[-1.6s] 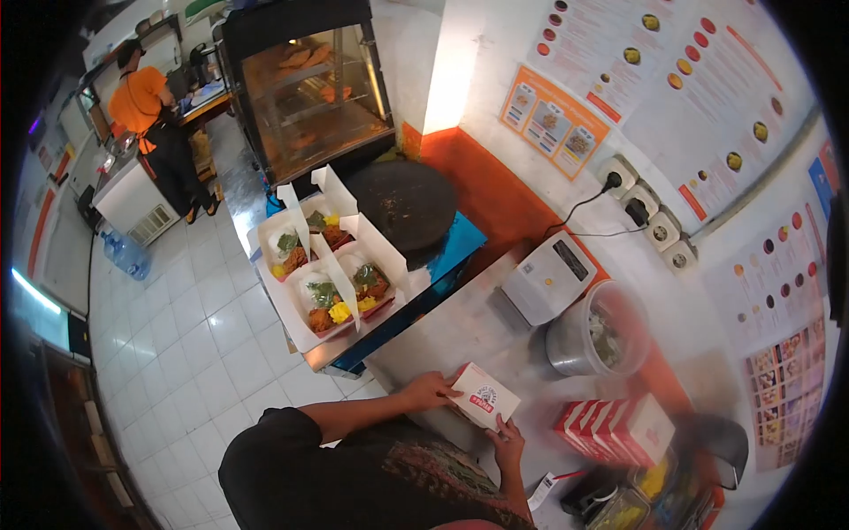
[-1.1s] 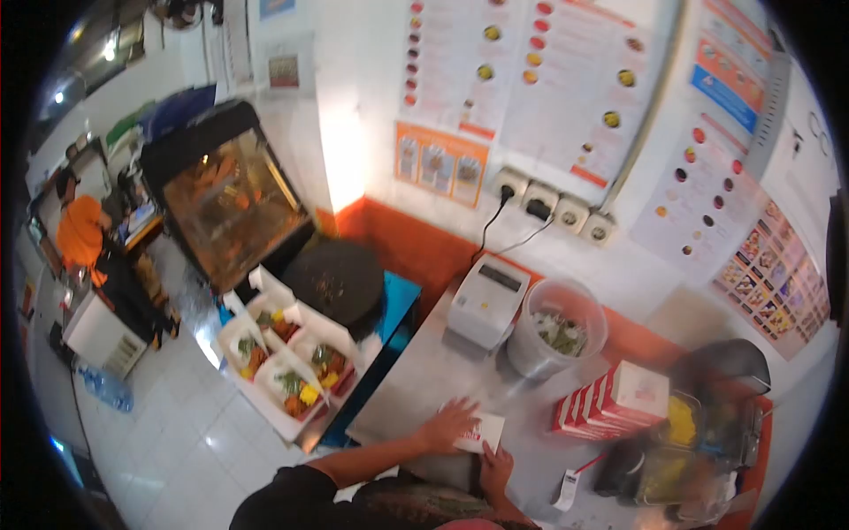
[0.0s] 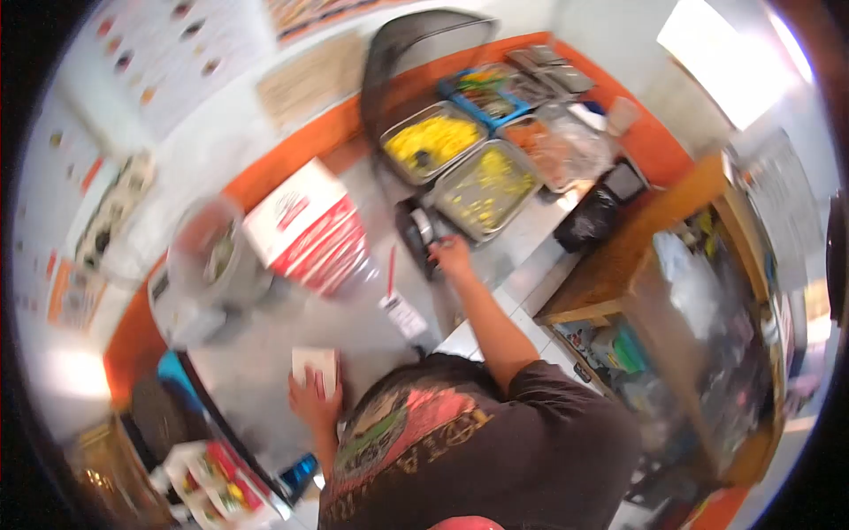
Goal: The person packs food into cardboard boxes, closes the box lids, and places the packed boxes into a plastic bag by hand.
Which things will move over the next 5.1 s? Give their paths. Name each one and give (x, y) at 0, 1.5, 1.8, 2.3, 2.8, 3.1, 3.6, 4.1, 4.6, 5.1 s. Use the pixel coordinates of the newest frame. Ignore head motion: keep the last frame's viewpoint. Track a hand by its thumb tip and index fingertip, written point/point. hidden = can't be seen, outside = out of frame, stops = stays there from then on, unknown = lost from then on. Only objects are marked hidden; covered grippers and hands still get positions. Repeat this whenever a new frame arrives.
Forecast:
red and white cardboard meal box: (316, 370) (334, 351) (290, 323) (284, 310) stops
red and white cardboard meal box: (233, 500) (233, 500) (233, 500) (233, 500) (233, 500) (234, 500) (254, 485) (270, 423) (271, 431) (272, 433)
left hand: (336, 387)/(307, 367) (328, 361)/(291, 347) (299, 341)/(261, 317) (261, 405)/(240, 394) (222, 527)/(222, 529) (230, 523)/(227, 524) (245, 505)/(249, 505) (256, 449)/(243, 442) (251, 454)/(246, 453) (246, 455)/(247, 453)
right hand: (430, 245)/(438, 238) (326, 349)/(343, 331) (375, 326)/(380, 315) (350, 350)/(349, 341) (248, 494)/(247, 478) (244, 503)/(248, 489) (262, 480)/(258, 466) (290, 409)/(296, 393) (298, 419)/(301, 415) (293, 422)/(297, 415)

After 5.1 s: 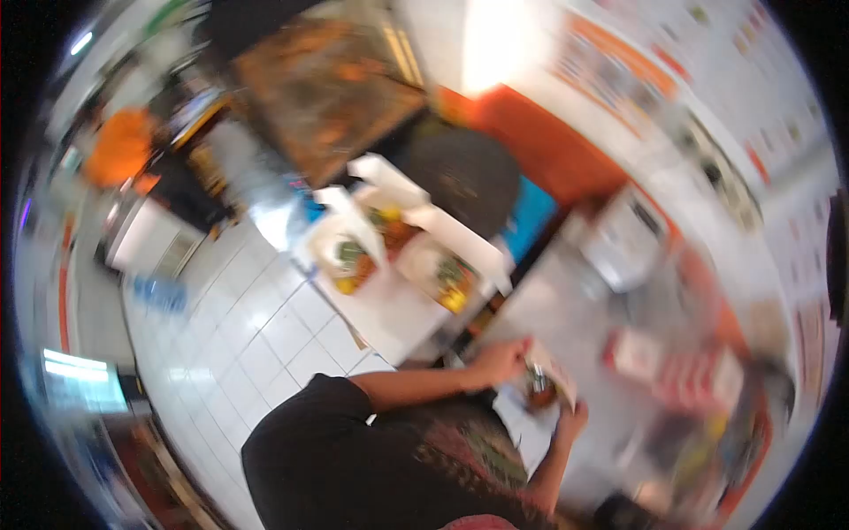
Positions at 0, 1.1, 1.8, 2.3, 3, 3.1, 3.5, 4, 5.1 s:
red and white cardboard meal box: (544, 378) (534, 377) (541, 374) (555, 369) (559, 369) (552, 363) (564, 372) (634, 387) (647, 354)
left hand: (525, 360)/(521, 356) (502, 388)/(522, 359) (525, 396)/(556, 378) (545, 402)/(569, 375) (555, 403)/(574, 370) (544, 394)/(568, 364) (578, 398)/(584, 361) (637, 417)/(669, 376) (641, 380)/(667, 349)
right hand: (562, 399)/(566, 399) (531, 412)/(556, 394) (537, 414)/(549, 401) (638, 475)/(643, 471) (668, 467)/(668, 468) (659, 464)/(658, 465) (648, 464)/(646, 464) (645, 406)/(652, 406) (638, 432)/(640, 434)

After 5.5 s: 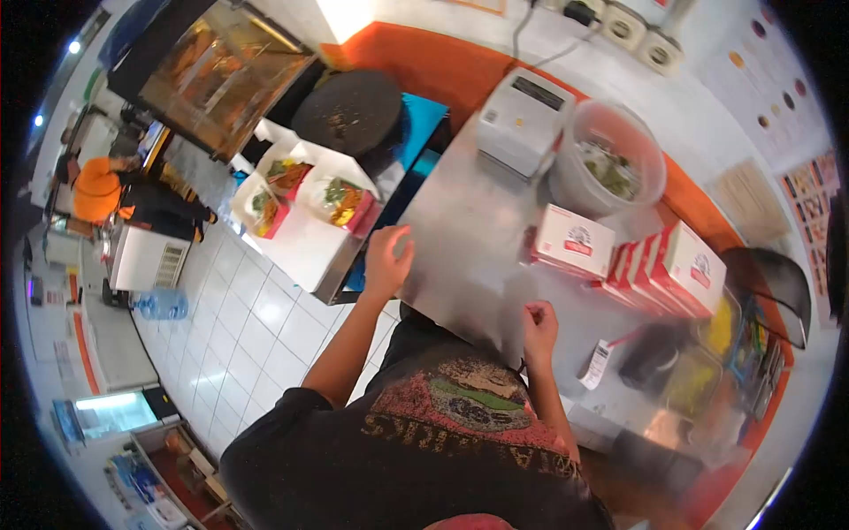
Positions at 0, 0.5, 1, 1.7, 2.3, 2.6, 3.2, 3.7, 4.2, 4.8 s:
red and white cardboard meal box: (341, 200) (337, 199) (407, 255) (456, 280) (454, 278) (453, 280) (456, 280) (471, 279) (466, 276) (464, 274)
left hand: (411, 244)/(407, 228) (304, 206)/(294, 194) (366, 250)/(361, 252) (414, 275)/(419, 267) (422, 275)/(414, 271) (421, 283)/(422, 264) (407, 289)/(422, 271) (453, 304)/(477, 270) (449, 305)/(472, 273) (453, 303)/(470, 269)
right hand: (525, 307)/(528, 307) (356, 219)/(367, 208) (433, 274)/(439, 259) (499, 303)/(502, 298) (486, 298)/(492, 298) (478, 306)/(498, 284) (463, 320)/(477, 291) (481, 313)/(483, 301) (655, 398)/(660, 401) (636, 388)/(637, 388)

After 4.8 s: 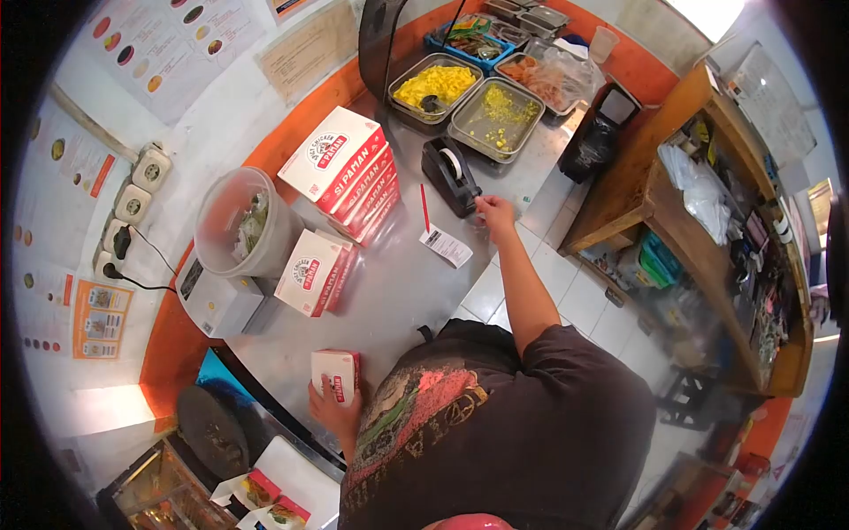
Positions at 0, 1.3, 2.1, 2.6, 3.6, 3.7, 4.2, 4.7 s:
red and white cardboard meal box: (336, 376) (296, 263) stops
red and white cardboard meal box: (284, 517) (284, 517) (284, 517) (288, 509) (328, 390) (331, 385) stops
left hand: (356, 393)/(323, 377) (301, 298)/(257, 264) outside outside/(280, 528) (332, 429)/(316, 421) (327, 421)/(305, 418) (339, 405)/(312, 402) (333, 407)/(312, 405)
right hand: (477, 199)/(479, 196) (380, 284)/(385, 275) (319, 384)/(320, 381) (335, 464)/(336, 459) (346, 380)/(339, 366) (358, 369)/(348, 355) (336, 358)/(329, 356) (334, 352)/(333, 351)

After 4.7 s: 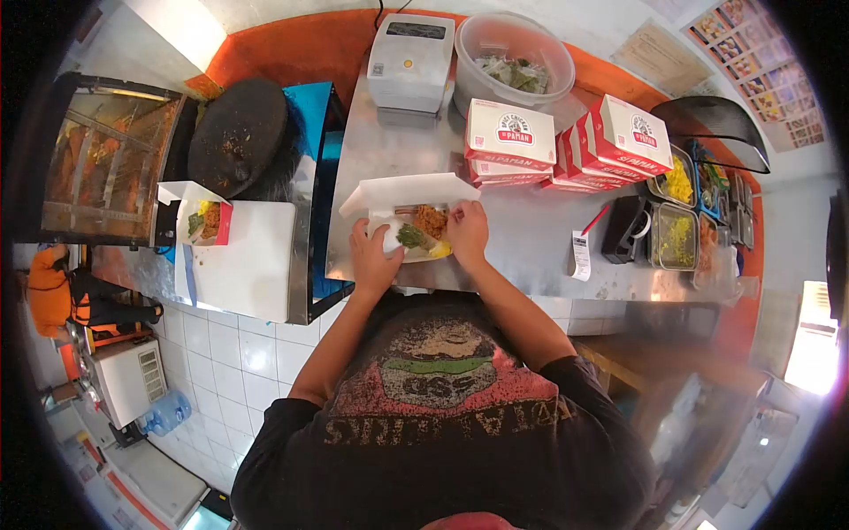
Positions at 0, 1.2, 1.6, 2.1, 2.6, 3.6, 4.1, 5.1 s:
red and white cardboard meal box: (417, 228) (413, 232) (414, 237) (415, 246) (416, 240) (432, 228) (429, 228) (499, 155)
left hand: (398, 249)/(384, 227) (378, 242)/(373, 241) (379, 247)/(370, 249) (385, 268)/(384, 235) (390, 276)/(390, 249) (428, 259)/(439, 219) (429, 258)/(438, 214) (505, 180)/(492, 112)
right hand: (452, 217)/(454, 215) (452, 231)/(457, 227) (447, 242)/(458, 242) (445, 276)/(444, 239) (448, 269)/(446, 242) (633, 242)/(637, 244) (618, 266)/(617, 268) (531, 208)/(549, 211)

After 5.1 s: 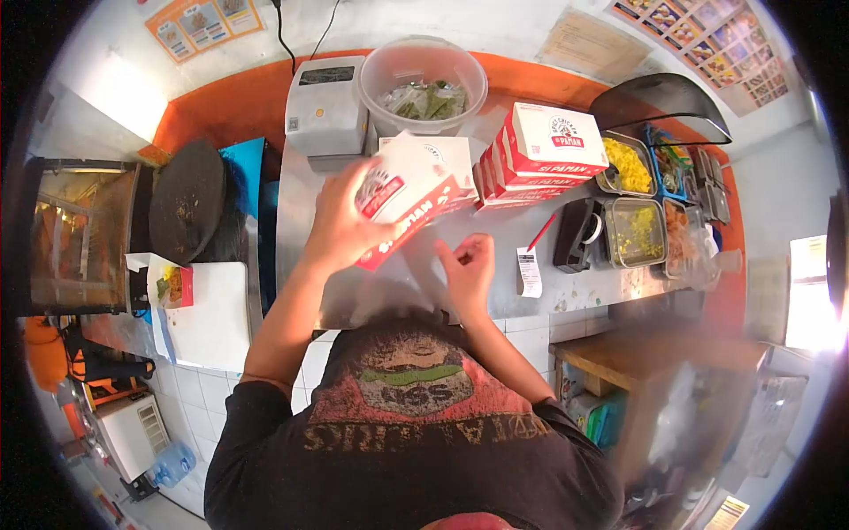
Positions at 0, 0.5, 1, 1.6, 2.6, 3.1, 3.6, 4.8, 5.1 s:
red and white cardboard meal box: (402, 196) (432, 158) stops
red and white cardboard meal box: (171, 285) (171, 285) (175, 281) (238, 305) (369, 280) stops
left hand: (395, 227)/(374, 159) (364, 207)/(345, 162) (149, 298)/(137, 294) (202, 329)/(200, 317) (326, 293)/(322, 289) (334, 300)/(326, 297) (343, 324)/(339, 289) (344, 320)/(341, 294) (344, 319)/(341, 296)
right hand: (442, 244)/(463, 243) (468, 270)/(473, 265) (293, 288)/(294, 282) (249, 313)/(248, 284) (412, 292)/(413, 287) (399, 296)/(412, 295) (394, 327)/(395, 286) (404, 319)/(399, 299) (404, 317)/(397, 301)

